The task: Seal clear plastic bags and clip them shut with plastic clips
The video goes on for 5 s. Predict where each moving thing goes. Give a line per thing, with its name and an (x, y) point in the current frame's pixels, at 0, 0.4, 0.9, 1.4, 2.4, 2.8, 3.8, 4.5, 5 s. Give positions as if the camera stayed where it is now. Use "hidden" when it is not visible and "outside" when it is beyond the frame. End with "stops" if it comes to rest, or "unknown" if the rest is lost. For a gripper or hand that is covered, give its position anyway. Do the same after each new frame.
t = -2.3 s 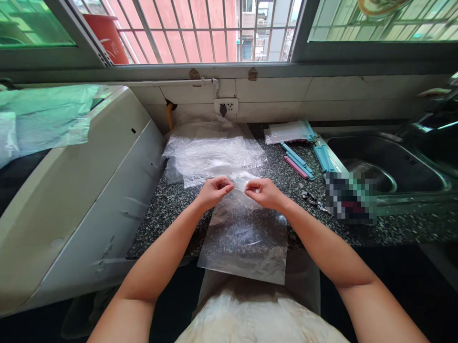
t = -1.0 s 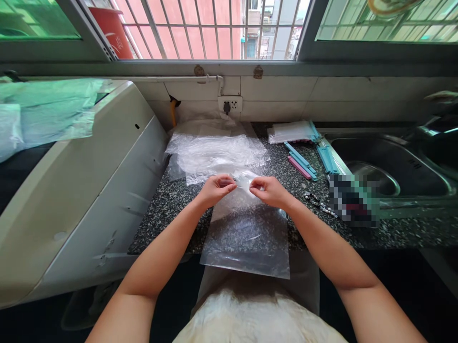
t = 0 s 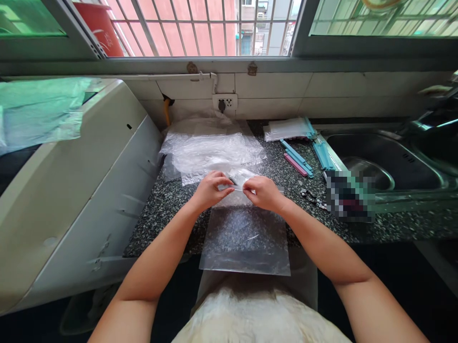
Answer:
clear plastic bag: (245, 223) (245, 223) (243, 220) (243, 220) (241, 219) (242, 218) (238, 217) (236, 217) (234, 217)

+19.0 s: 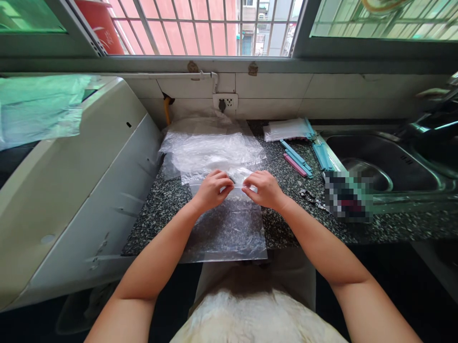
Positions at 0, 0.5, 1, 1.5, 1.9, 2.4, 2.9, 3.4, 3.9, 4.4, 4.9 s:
clear plastic bag: (225, 215) (226, 216) (228, 214) (229, 216) (229, 216) (232, 212) (232, 214) (234, 216) (236, 213) (238, 215) (240, 214)

